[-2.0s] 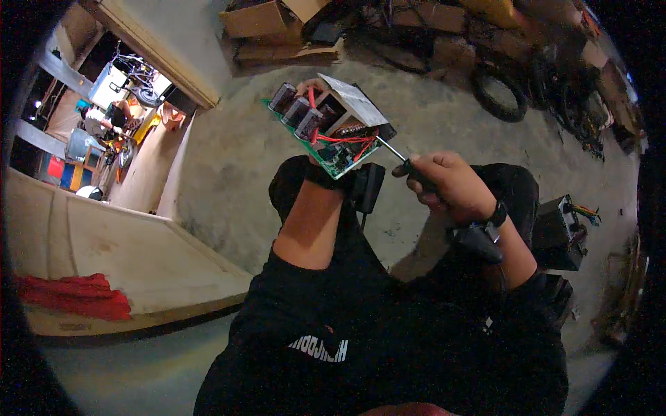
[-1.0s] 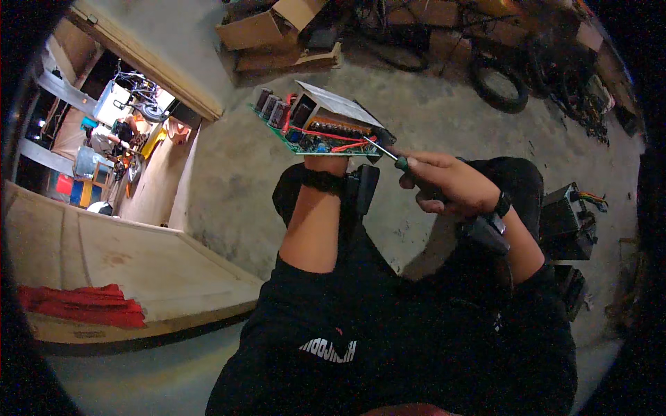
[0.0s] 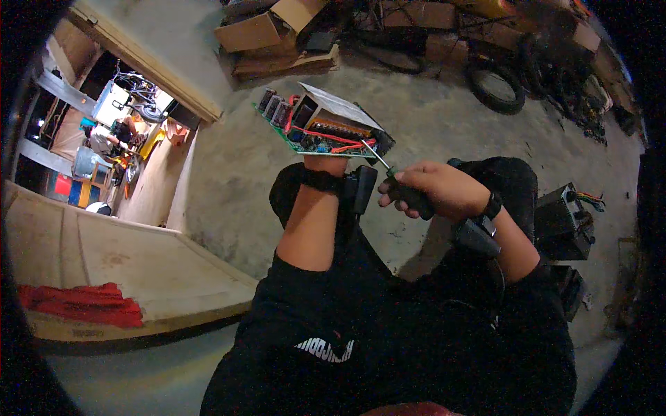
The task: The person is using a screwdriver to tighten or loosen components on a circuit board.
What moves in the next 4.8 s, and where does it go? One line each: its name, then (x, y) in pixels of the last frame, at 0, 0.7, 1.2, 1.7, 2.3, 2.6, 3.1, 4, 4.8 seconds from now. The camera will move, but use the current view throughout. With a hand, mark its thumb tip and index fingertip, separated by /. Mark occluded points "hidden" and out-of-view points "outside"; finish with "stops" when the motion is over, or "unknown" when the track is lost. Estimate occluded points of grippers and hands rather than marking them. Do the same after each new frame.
green-handled screwdriver: (393, 177) (398, 164) (401, 174) (403, 166) (400, 168) stops
left hand: (348, 128)/(338, 111) (314, 120)/(330, 109) (348, 124)/(342, 109) (334, 121)/(342, 112) (325, 120)/(330, 108) (348, 128)/(341, 115) (300, 116)/(323, 103) (302, 114)/(316, 102) (297, 117)/(325, 103)
right hand: (395, 177)/(385, 191) (396, 160)/(398, 172) (391, 184)/(391, 185) (403, 174)/(396, 173) (395, 170)/(397, 174) (394, 178)/(394, 173) (395, 177)/(393, 169) (391, 177)/(385, 176) (391, 175)/(394, 187)

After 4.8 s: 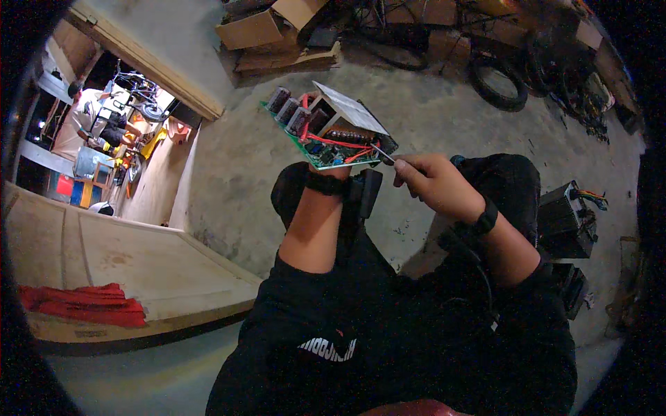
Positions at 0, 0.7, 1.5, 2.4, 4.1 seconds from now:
green circuit board with metal heatsink: (329, 127) (330, 127) (369, 123) (389, 120) (322, 117)
green-handled screwdriver: (401, 165) (413, 163) (424, 147) (423, 156) hidden
left hand: (299, 111)/(327, 97) (305, 114)/(335, 103) (351, 98)/(363, 101) (337, 87)/(377, 90) (284, 104)/(295, 95)
right hand: (395, 169)/(398, 181) (391, 167)/(393, 168) (399, 136)/(400, 150) (402, 144)/(398, 150) (420, 224)/(428, 223)

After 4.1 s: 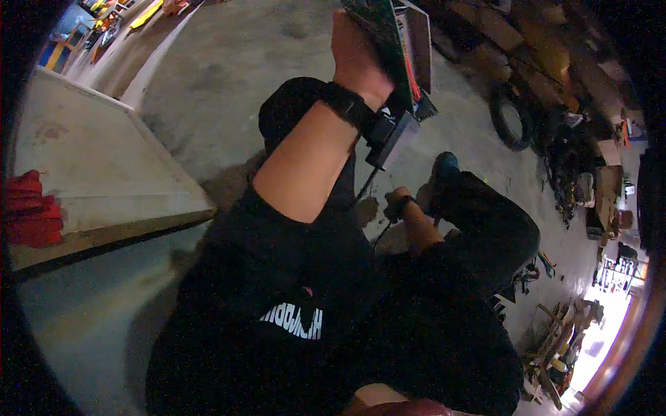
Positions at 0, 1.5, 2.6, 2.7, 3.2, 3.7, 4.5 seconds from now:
green circuit board with metal heatsink: (401, 52) (383, 49) (366, 50) (367, 50) (367, 58) (376, 57) (380, 51)
green-handled screwdriver: hidden (488, 126) (444, 128) (443, 128) (448, 142) (455, 135) (461, 136)
left hand: (367, 11)/(387, 12) (410, 67)/(407, 44) (354, 24)/(379, 20) (353, 25)/(379, 21) (356, 19)/(385, 17) (372, 26)/(399, 28) (364, 22)/(392, 24)
right hand: (384, 195)/(391, 199) (482, 141)/(482, 111) (444, 134)/(436, 147) (444, 134)/(436, 147) (453, 138)/(429, 151) (447, 145)/(454, 138) (466, 147)/(445, 137)

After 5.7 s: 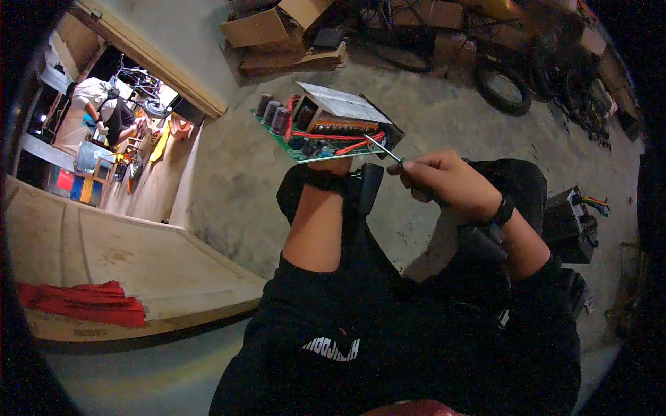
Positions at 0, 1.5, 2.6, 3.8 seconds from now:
left hand: (300, 116)/(324, 105) (306, 116)/(329, 101) (316, 118)/(335, 107) (298, 110)/(324, 101)
right hand: (404, 168)/(396, 177) (407, 169)/(400, 153) (414, 170)/(403, 145) (410, 177)/(395, 163)

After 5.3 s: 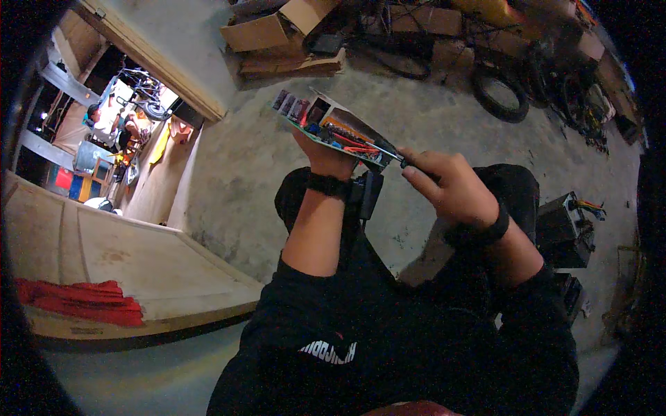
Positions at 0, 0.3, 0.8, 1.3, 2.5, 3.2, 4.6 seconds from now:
left hand: (299, 110)/(320, 111) (297, 109)/(319, 108) (299, 110)/(321, 108) (304, 107)/(324, 111) (318, 107)/(323, 109) (316, 110)/(325, 115) (307, 109)/(325, 111)
right hand: (412, 176)/(401, 149) (407, 177)/(391, 161) (406, 167)/(406, 175) (408, 164)/(399, 173) (401, 178)/(396, 177) (406, 182)/(390, 165) (406, 183)/(404, 165)

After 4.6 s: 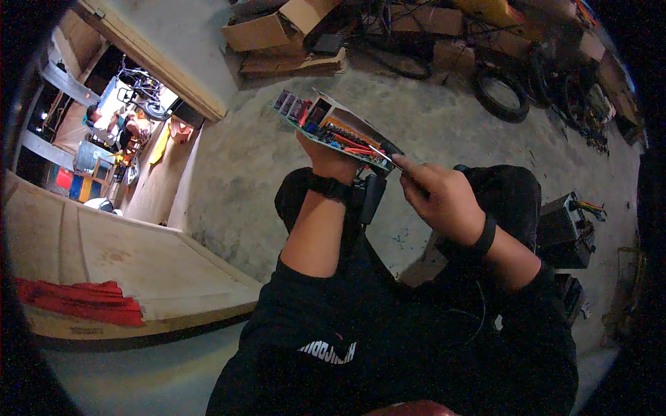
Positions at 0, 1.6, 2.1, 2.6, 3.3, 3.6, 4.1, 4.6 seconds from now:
green circuit board with metal heatsink: (335, 129) (322, 135) (322, 135) (327, 136) (342, 134) (350, 133) (365, 138) (366, 133)
green-handled screwdriver: (403, 172) (396, 175) (398, 174) (403, 172) (410, 174) (414, 171) (420, 180) (475, 139)
left hand: (306, 110)/(325, 111) (290, 120)/(314, 110) (294, 125)/(322, 116) (302, 129)/(327, 118) (323, 125)/(345, 117) (320, 123)/(343, 116) (391, 146)/(384, 127) (372, 124)/(374, 110)
right hand: (406, 184)/(403, 166) (404, 184)/(385, 173) (405, 196)/(384, 153) (407, 177)/(401, 164) (417, 186)/(398, 163) (411, 182)/(408, 159) (429, 196)/(414, 163) (447, 140)/(447, 147)

